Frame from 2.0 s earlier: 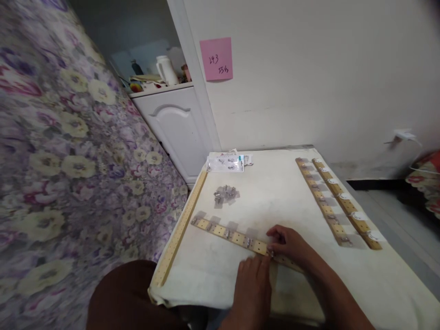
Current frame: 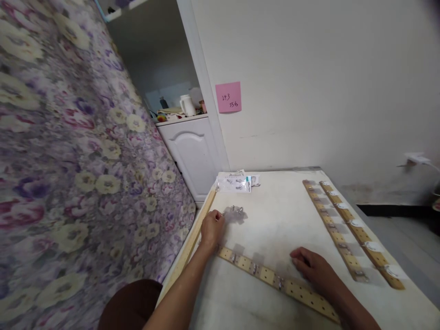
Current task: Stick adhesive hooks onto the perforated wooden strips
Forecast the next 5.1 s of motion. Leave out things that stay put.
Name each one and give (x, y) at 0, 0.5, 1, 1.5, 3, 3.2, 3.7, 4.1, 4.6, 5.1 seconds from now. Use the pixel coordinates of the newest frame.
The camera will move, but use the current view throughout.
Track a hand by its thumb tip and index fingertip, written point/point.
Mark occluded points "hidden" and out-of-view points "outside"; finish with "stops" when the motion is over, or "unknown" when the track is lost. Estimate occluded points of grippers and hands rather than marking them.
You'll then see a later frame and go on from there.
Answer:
clear adhesive hook: hidden (264, 235) (283, 249) (294, 244) (307, 288) stops
clear adhesive hook: hidden (253, 231) (271, 248) (257, 224) (269, 228) stops
left hand: (224, 215)/(222, 221) (250, 233)/(248, 236) (272, 252)/(270, 257) (255, 223)/(255, 217) (303, 321)/(312, 318) (302, 320)/(312, 318) (301, 322)/(308, 301) (304, 322)/(310, 302) stops
right hand: (293, 260)/(292, 261) (291, 253)/(288, 254) (290, 246)/(291, 256) (302, 243)/(304, 252) (304, 275)/(308, 283) (306, 275)/(309, 284) stops

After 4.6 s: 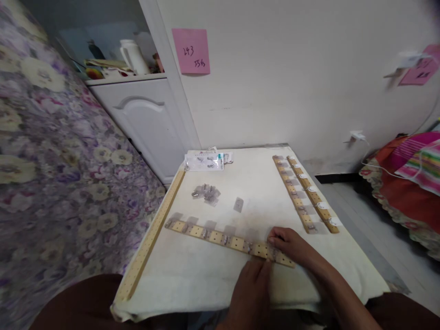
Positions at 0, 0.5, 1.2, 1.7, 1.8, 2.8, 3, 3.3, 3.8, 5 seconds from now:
right hand: (270, 239)/(275, 247) (270, 240)/(276, 246) (270, 240)/(274, 247) (271, 241)/(272, 246) (271, 241)/(272, 246) (271, 240)/(272, 246) (271, 240)/(272, 246) (271, 240)/(272, 245) (270, 240)/(271, 245) (274, 249)/(271, 240)

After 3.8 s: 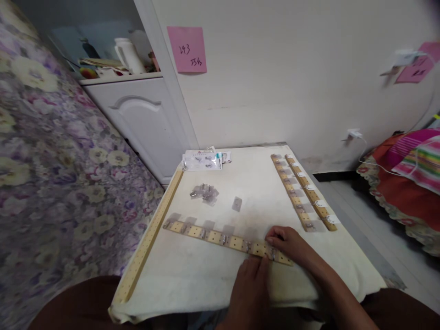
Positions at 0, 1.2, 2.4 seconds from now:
right hand: (269, 239)/(270, 244) (273, 248)/(270, 239) (281, 251)/(279, 241)

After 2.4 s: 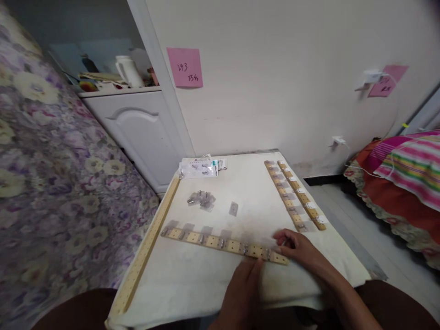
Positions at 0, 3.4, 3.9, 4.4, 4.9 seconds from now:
perforated wooden strip with several hooks: (224, 245) (266, 206) stops
plain perforated wooden strip: (151, 239) (151, 239) (151, 230) (145, 242) (173, 264)
left hand: (258, 280)/(264, 262) (159, 252)/(164, 242) (149, 247)/(148, 246) (145, 257)/(147, 254) (176, 256)/(177, 253)
right hand: (277, 252)/(275, 242) (282, 244)/(288, 243) (283, 249)/(286, 244) (250, 256)/(252, 250) (216, 308)/(207, 290)

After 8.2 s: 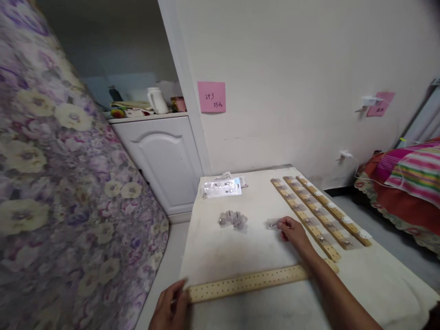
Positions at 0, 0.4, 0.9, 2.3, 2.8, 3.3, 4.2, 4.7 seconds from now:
plain perforated wooden strip: (260, 280) (274, 282) (281, 284) (275, 287) (242, 298) (231, 302) stops
clear adhesive hook: (272, 225) (239, 253) (217, 280) (208, 302) (195, 292) (186, 305) stops
left hand: (187, 291)/(184, 283) (197, 291)/(200, 285) (211, 287)/(216, 284) (201, 289)/(197, 311) (177, 316)/(181, 312) (188, 322)/(187, 312) (186, 320)/(188, 313) (185, 319)/(188, 312)
right hand: (279, 224)/(280, 227) (244, 249)/(245, 253) (224, 274)/(230, 277) (207, 289)/(212, 289) (201, 280)/(202, 275) (198, 287)/(198, 288) (199, 288)/(199, 288) (198, 292)/(198, 289)

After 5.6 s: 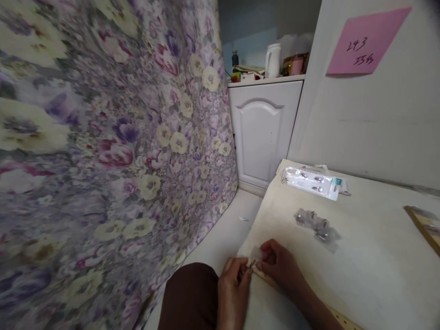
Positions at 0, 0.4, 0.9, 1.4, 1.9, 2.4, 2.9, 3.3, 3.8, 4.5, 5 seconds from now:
plain perforated wooden strip: (297, 298) (298, 299) (302, 300) (332, 318) (347, 329) outside outside outside outside stops
clear adhesive hook: hidden hidden hidden hidden hidden (327, 233) (337, 236) (342, 248) (340, 258) (313, 275) (293, 288)
clear adhesive hook: hidden hidden hidden hidden hidden hidden (329, 232) (328, 246) (326, 249) (331, 256) (331, 256)
left hand: (251, 269)/(253, 267) (253, 268)/(254, 259) (251, 269)/(255, 261) (251, 268)/(252, 258) (252, 266)/(253, 260) (243, 262)/(239, 247) unknown
right hand: (262, 265)/(263, 254) (262, 265)/(263, 254) (262, 266)/(263, 254) (261, 266)/(263, 251) (259, 266)/(261, 249) (326, 240)/(320, 238) (342, 238)/(336, 239) (349, 248)/(345, 251) (347, 261)/(341, 261) (298, 295)/(282, 286) (303, 285)/(299, 279)

